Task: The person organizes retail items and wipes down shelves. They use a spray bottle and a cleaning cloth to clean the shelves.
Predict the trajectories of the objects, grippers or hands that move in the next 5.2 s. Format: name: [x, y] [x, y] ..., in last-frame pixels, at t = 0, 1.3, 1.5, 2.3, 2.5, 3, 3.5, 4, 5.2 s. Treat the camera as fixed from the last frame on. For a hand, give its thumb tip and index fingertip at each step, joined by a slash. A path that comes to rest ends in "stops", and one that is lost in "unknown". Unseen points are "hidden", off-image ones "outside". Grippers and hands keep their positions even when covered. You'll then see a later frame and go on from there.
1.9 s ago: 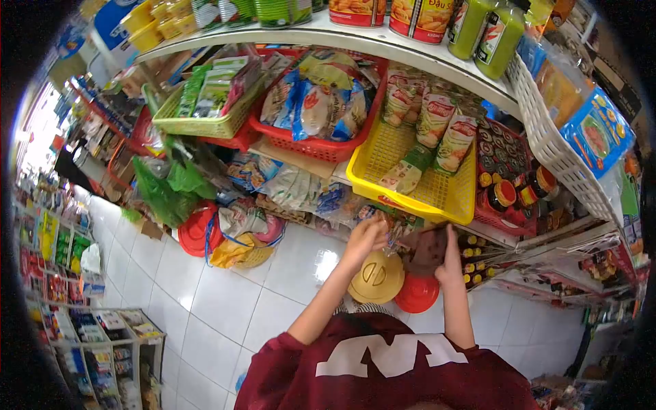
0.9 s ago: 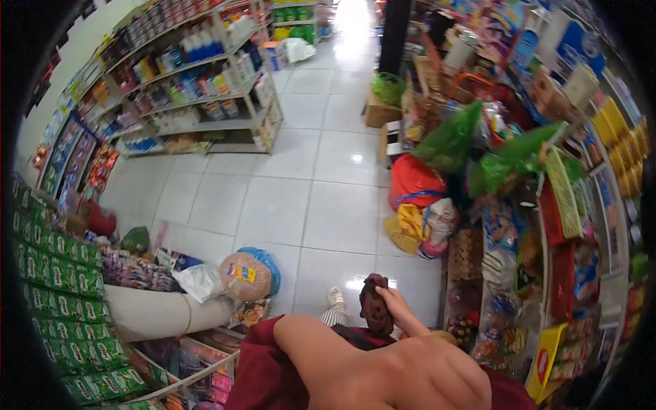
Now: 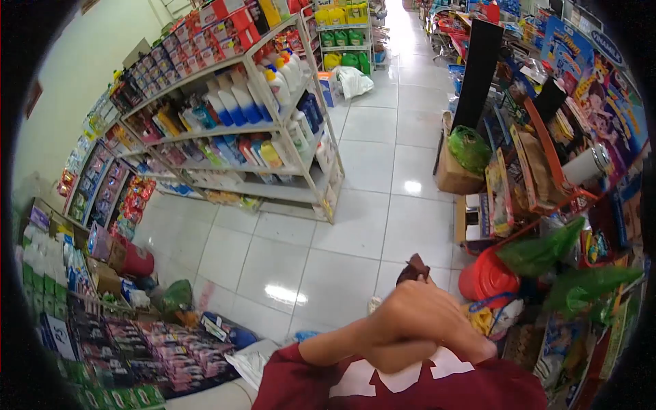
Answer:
brown cleaning cloth: [413, 272] [367, 62] [359, 46] [292, 50] [283, 42] [288, 39] [260, 56] [227, 63] [165, 70]
left hand: [439, 348]/[475, 347] [353, 20]/[360, 19] [341, 12]/[345, 10] [249, 10]/[241, 7] [248, 8]/[242, 5] [255, 1]/outside [252, 2]/outside [226, 7]/[229, 1] [212, 47]/[210, 47]
right hand: [415, 280]/[409, 276] [375, 53]/[369, 60] [361, 39]/[354, 45] [294, 42]/[293, 49] [285, 37]/[283, 43] [293, 35]/[293, 39] [263, 54]/[265, 57] [212, 64]/[217, 68] [161, 68]/[157, 66]

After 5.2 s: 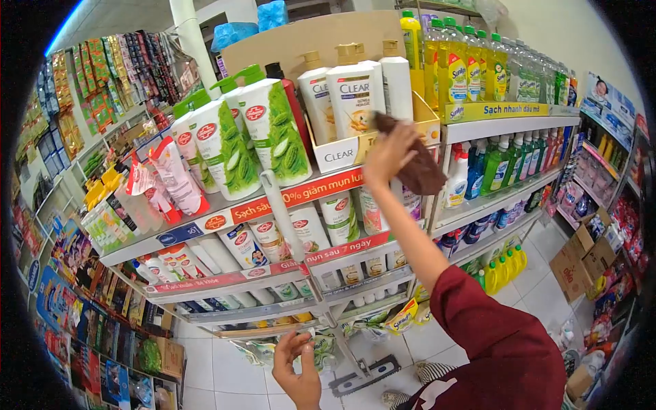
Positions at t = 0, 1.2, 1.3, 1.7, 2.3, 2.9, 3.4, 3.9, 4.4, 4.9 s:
brown cleaning cloth: [415, 162] [414, 150] [368, 181] [396, 157] [413, 160] [384, 166] [329, 166] [346, 177] [345, 176] [433, 137]
left hand: [308, 345]/[294, 331] [392, 154]/[393, 148] [335, 167]/[335, 164] [385, 161]/[382, 162] [405, 166]/[402, 164] [391, 166]/[388, 167] [325, 159]/[324, 164] [325, 156]/[321, 162] [334, 162]/[333, 162] [434, 144]/[432, 139]
right hand: [379, 137]/[402, 120] [434, 120]/[437, 117] [432, 121]/[436, 118] [434, 128]/[432, 116] [436, 128]/[431, 116] [436, 122]/[430, 116] [433, 127]/[429, 117] [434, 121]/[431, 115] [445, 119]/[437, 119] [448, 120]/[439, 115]

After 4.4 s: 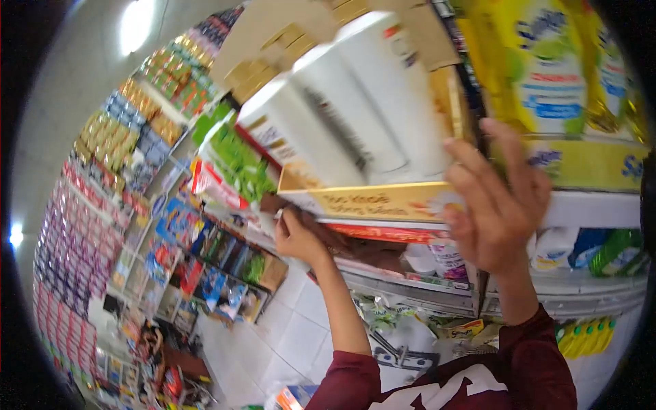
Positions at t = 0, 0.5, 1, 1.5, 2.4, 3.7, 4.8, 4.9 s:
brown cleaning cloth: [313, 228] [453, 211] [336, 242] [407, 331] hidden hidden hidden hidden
left hand: [298, 210]/[301, 208] [456, 224]/[442, 217] [304, 216]/[305, 219] [383, 319]/[385, 323] [501, 392]/[495, 377] unknown

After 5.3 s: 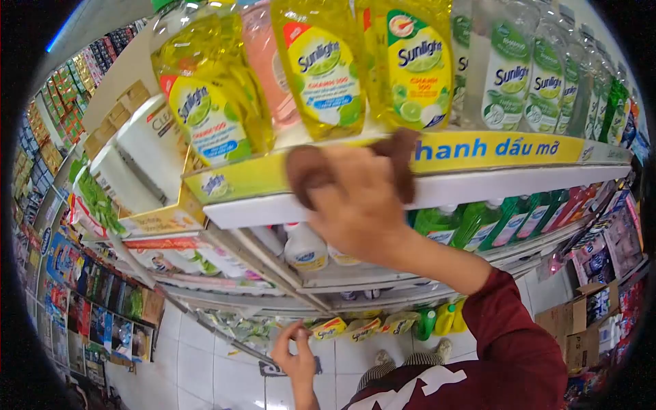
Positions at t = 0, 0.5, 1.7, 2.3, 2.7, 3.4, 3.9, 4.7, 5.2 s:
brown cleaning cloth: [348, 169] [243, 195] [564, 318] [531, 297] [474, 284] outside outside outside hidden
blue Sunlight spray bottle: [393, 230] [393, 230] [399, 235] [395, 244] [415, 325] outside outside outside outside
left hand: [298, 331]/[298, 322] [335, 363]/[336, 358] [417, 197]/[404, 180] [423, 239]/[400, 246] [473, 342]/[438, 367] unknown
right hand: [316, 212]/[322, 192] [225, 231]/[221, 221] [584, 306]/[577, 300] [550, 275]/[538, 277] [493, 285]/[481, 281] outside outside outside unknown

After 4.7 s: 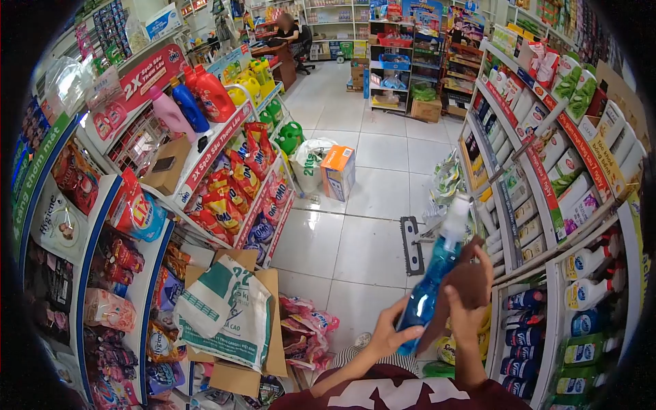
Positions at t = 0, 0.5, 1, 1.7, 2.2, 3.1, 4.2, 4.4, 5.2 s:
brown cleaning cloth: [461, 289] [441, 293] [425, 284] [446, 291] [358, 331] [425, 294] [410, 303] [416, 295] [436, 325]
blue Sunlight spray bottle: [428, 287] [408, 313] [400, 285] [419, 302] [390, 351] [332, 323] [457, 333] [449, 331] [409, 327]
left hand: [418, 326]/[422, 303] [399, 341]/[425, 338] [386, 308]/[394, 291] [391, 307]/[417, 308] [370, 324]/[384, 310] [359, 342]/[349, 318] [466, 344]/[468, 320] [466, 354]/[475, 327] [416, 349]/[421, 330]
right hand: [441, 291]/[467, 260] [432, 315]/[394, 264] [397, 303]/[426, 260] [444, 285]/[419, 244] [403, 367]/[373, 330] [421, 306]/[423, 278] [446, 319]/[434, 307] [451, 311]/[438, 299] [432, 302]/[409, 303]

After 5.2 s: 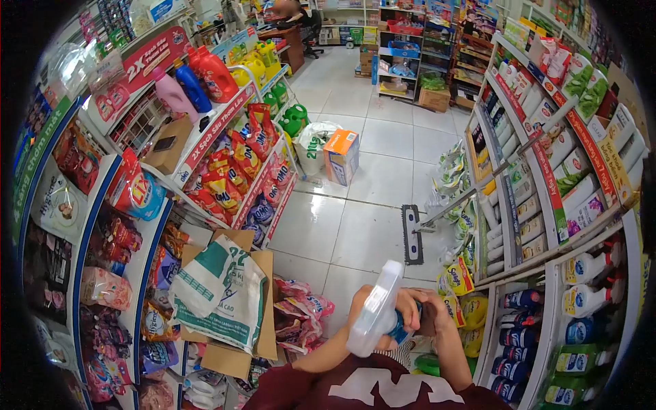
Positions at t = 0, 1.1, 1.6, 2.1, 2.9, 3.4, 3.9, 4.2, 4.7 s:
brown cleaning cloth: [425, 318] [389, 277] [404, 307] [403, 308] [362, 310] [352, 323] [386, 347] [366, 318] [375, 347]
blue Sunlight spray bottle: [393, 318] [375, 291] [376, 305] [349, 296] [388, 341] [396, 341] [383, 305] [389, 289] [393, 302]
left hand: [398, 342]/[404, 323] [406, 306]/[398, 289] [396, 320]/[390, 302] [355, 315]/[355, 289] [390, 365]/[409, 344] [412, 361]/[424, 342] [405, 306]/[396, 294] [411, 293]/[399, 276] [435, 310]/[432, 286]
right hand: [423, 293]/[399, 292] [396, 296]/[388, 285] [411, 288]/[389, 283] [407, 297]/[400, 291] [394, 310]/[378, 312] [391, 313]/[375, 314] [393, 309]/[377, 309] [391, 309]/[370, 310] [399, 313]/[380, 310]

